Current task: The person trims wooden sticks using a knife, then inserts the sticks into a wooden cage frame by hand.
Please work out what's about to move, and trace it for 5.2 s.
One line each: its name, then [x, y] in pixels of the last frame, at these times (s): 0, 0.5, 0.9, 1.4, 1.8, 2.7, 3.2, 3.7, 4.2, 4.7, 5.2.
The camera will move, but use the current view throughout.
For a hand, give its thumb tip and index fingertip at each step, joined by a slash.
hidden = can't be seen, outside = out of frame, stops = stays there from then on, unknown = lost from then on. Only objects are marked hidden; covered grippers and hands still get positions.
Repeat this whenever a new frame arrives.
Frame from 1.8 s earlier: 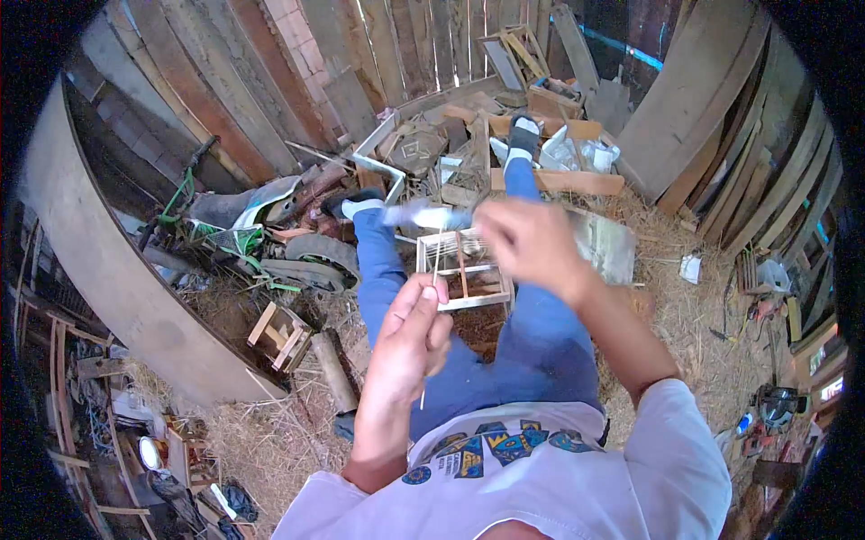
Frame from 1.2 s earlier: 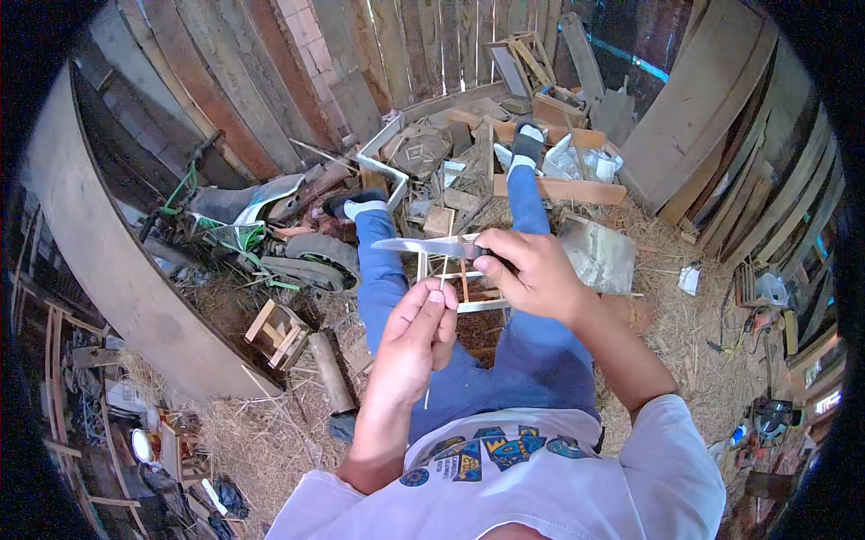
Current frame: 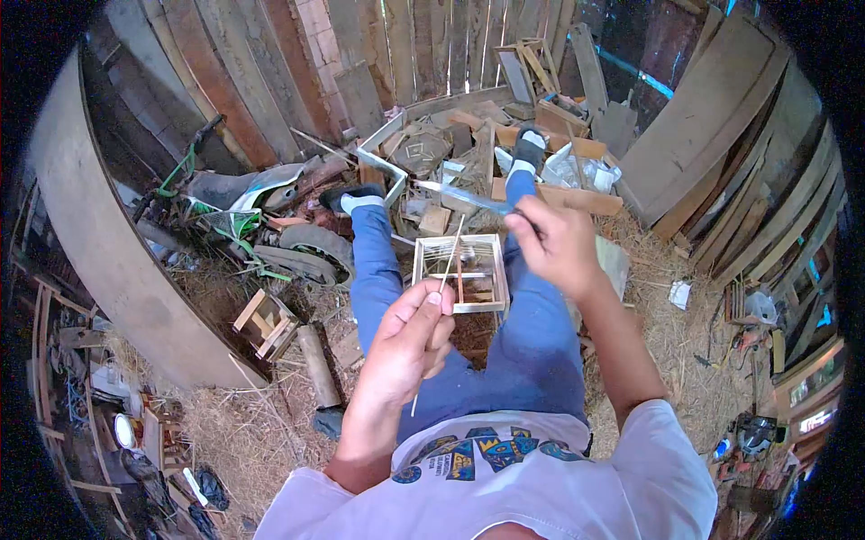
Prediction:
black-handled knife: [481, 202] [446, 273] [453, 257] [466, 231] [476, 217] [457, 242] [466, 224] [454, 261] [483, 230] [488, 187] [476, 205]
right hand: [501, 234]/[520, 236] [476, 283]/[500, 276] [475, 271]/[496, 266] [486, 253]/[505, 252] [501, 236]/[517, 243] [478, 263]/[498, 257] [487, 245]/[504, 243] [482, 259]/[500, 259] [481, 246]/[483, 250] [472, 239]/[470, 235] [500, 240]/[495, 241]

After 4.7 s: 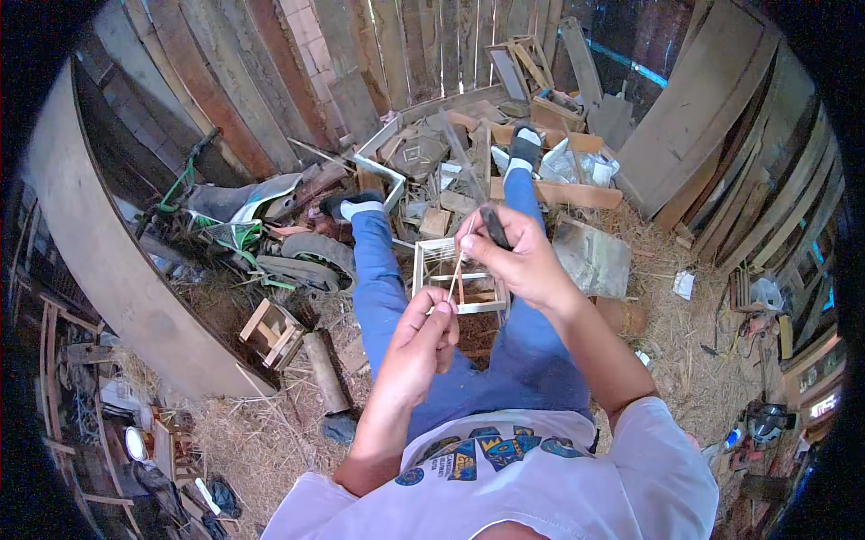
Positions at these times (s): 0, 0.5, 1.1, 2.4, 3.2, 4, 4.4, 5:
black-handled knife: [476, 189] [466, 207] [445, 262] [453, 256] [456, 230] [434, 270] [435, 274] [448, 245]
left hand: [446, 301]/[453, 308] [435, 303]/[447, 314] [435, 302]/[448, 312] [440, 306]/[452, 321] [434, 306]/[444, 322] [430, 308]/[441, 320] [431, 308]/[441, 321] [435, 305]/[441, 311]
right hand: [462, 241]/[461, 237] [491, 240]/[486, 242] [474, 268]/[489, 273] [479, 264]/[491, 273] [470, 267]/[483, 276] [455, 271]/[473, 282] [456, 282]/[474, 290] [467, 254]/[481, 266]

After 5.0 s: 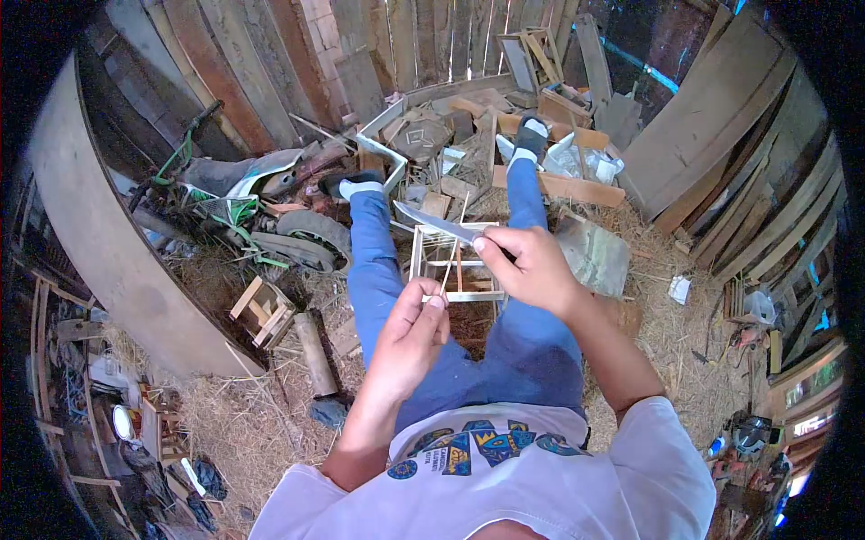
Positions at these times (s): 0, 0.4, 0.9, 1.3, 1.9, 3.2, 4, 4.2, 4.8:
black-handled knife: [457, 231] [454, 222] [447, 246] [453, 235] [443, 251] [437, 277] [461, 247] [459, 253] [444, 278]
right hand: [477, 242]/[488, 255] [475, 250]/[490, 262] [476, 255]/[488, 268] [467, 262]/[483, 275] [471, 258]/[482, 268] [463, 280]/[481, 290] [476, 269]/[491, 281] [479, 273]/[492, 284] [474, 281]/[491, 291]

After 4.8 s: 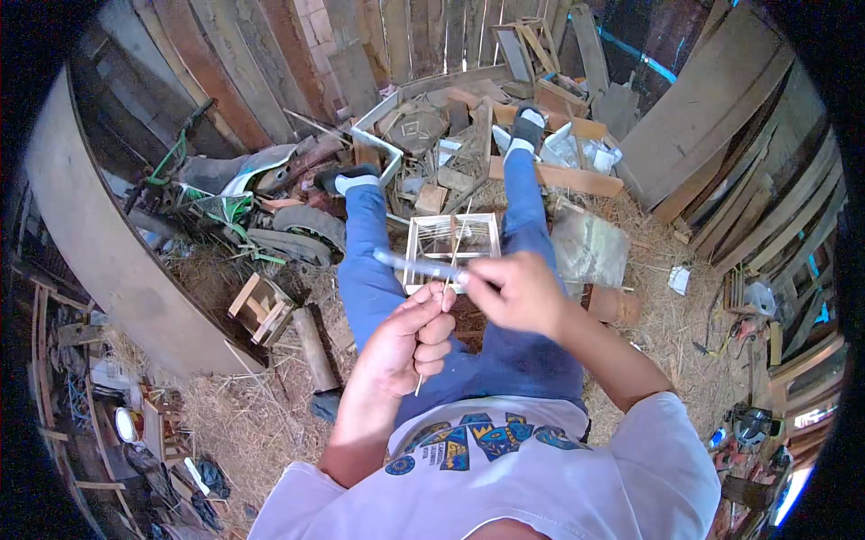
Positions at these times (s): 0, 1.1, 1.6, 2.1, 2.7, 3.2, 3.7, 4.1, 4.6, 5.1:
black-handled knife: [439, 271] [456, 225] [441, 248] [440, 253] [460, 215] [482, 199] [456, 213] [408, 252] [413, 244] [436, 227]
thin wooden stick: [446, 286] [438, 279] [438, 278] [437, 277] [399, 281] [379, 217] [372, 226] [411, 201] [424, 196] [434, 208]
left hand: [440, 293]/[443, 306] [431, 293]/[433, 290] [431, 291]/[434, 287] [430, 291]/[431, 286] [390, 284]/[390, 281] [373, 260]/[379, 255] [390, 250]/[409, 257] [406, 261]/[423, 265] [412, 264]/[428, 277] [417, 253]/[430, 273]
right hand: [469, 274]/[487, 283] [471, 252]/[484, 268] [470, 251]/[483, 267] [467, 262]/[477, 275] [474, 252]/[476, 250] [464, 242]/[468, 250] [470, 248]/[462, 253] [445, 259]/[448, 243] [451, 259]/[454, 239] [479, 218]/[485, 205]

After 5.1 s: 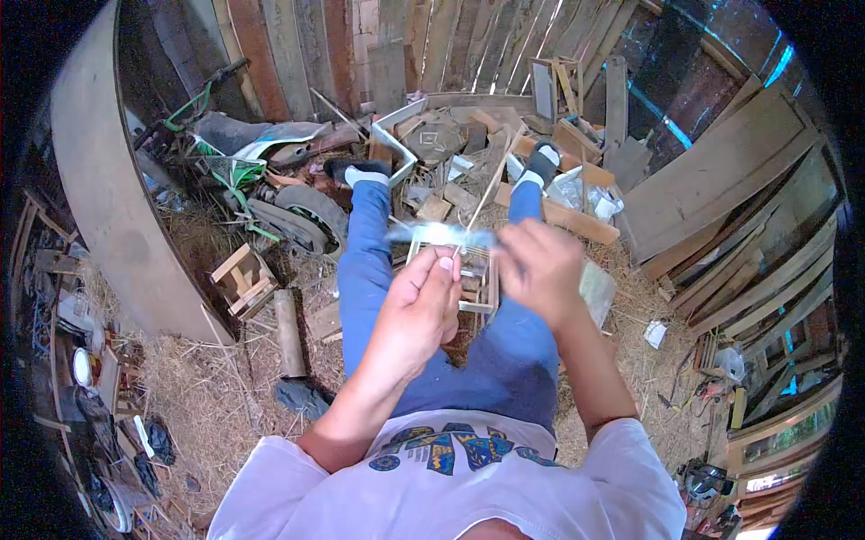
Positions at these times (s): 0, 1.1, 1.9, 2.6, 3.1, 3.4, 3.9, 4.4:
black-handled knife: [462, 238] [467, 274] [493, 249] [470, 270] [495, 244] [554, 197] [507, 188] [502, 189]
thin wooden stick: [474, 219] [484, 233] [484, 252] [471, 256] [472, 252] [471, 249] [470, 255] [467, 263]
left hand: [449, 257]/[457, 278] [453, 280]/[461, 294] [457, 292]/[461, 308] [451, 290]/[456, 301] [448, 293]/[450, 302] [441, 295]/[439, 300] [446, 302]/[445, 310] [455, 293]/[460, 305]
right hand: [504, 238]/[513, 227] [497, 288]/[507, 273] [524, 245]/[531, 242] [491, 291]/[500, 280] [507, 267]/[514, 262] [540, 222]/[538, 231] [493, 221]/[495, 227] [487, 224]/[486, 230]

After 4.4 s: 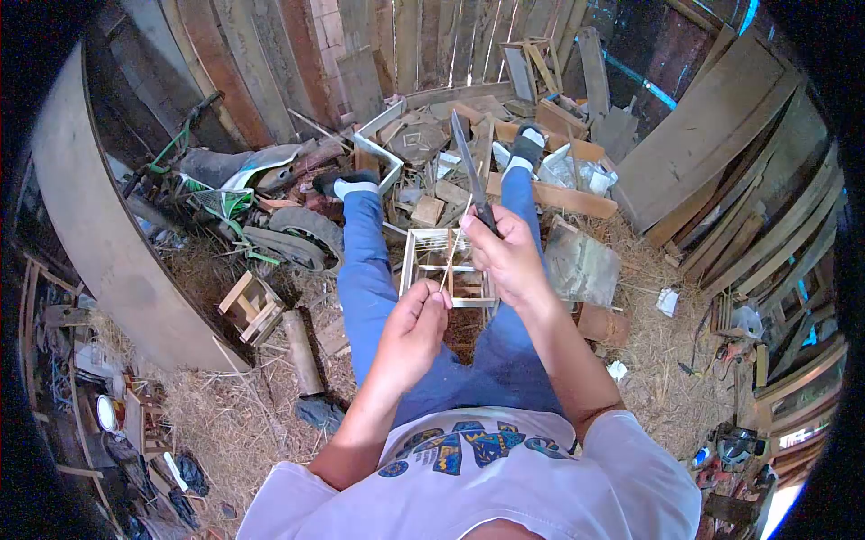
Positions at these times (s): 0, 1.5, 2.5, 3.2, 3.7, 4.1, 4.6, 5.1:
black-handled knife: [474, 182] [460, 252] [506, 209] [481, 211] [471, 256] [454, 293] [457, 285] [450, 291]
thin wooden stick: [450, 262] [450, 266] [447, 274] [461, 278] [456, 282] [460, 284] [458, 290] [452, 282]
left hand: [442, 294]/[449, 305] [438, 292]/[448, 310] [432, 301]/[440, 316] [457, 295]/[467, 305] [450, 297]/[460, 311] stops
right hand: [465, 220]/[465, 226] [479, 274]/[488, 268] [510, 223]/[502, 235] [482, 237]/[475, 240] [490, 270]/[497, 261] [484, 289]/[493, 280] [489, 275]/[495, 270] [479, 292]/[485, 283]

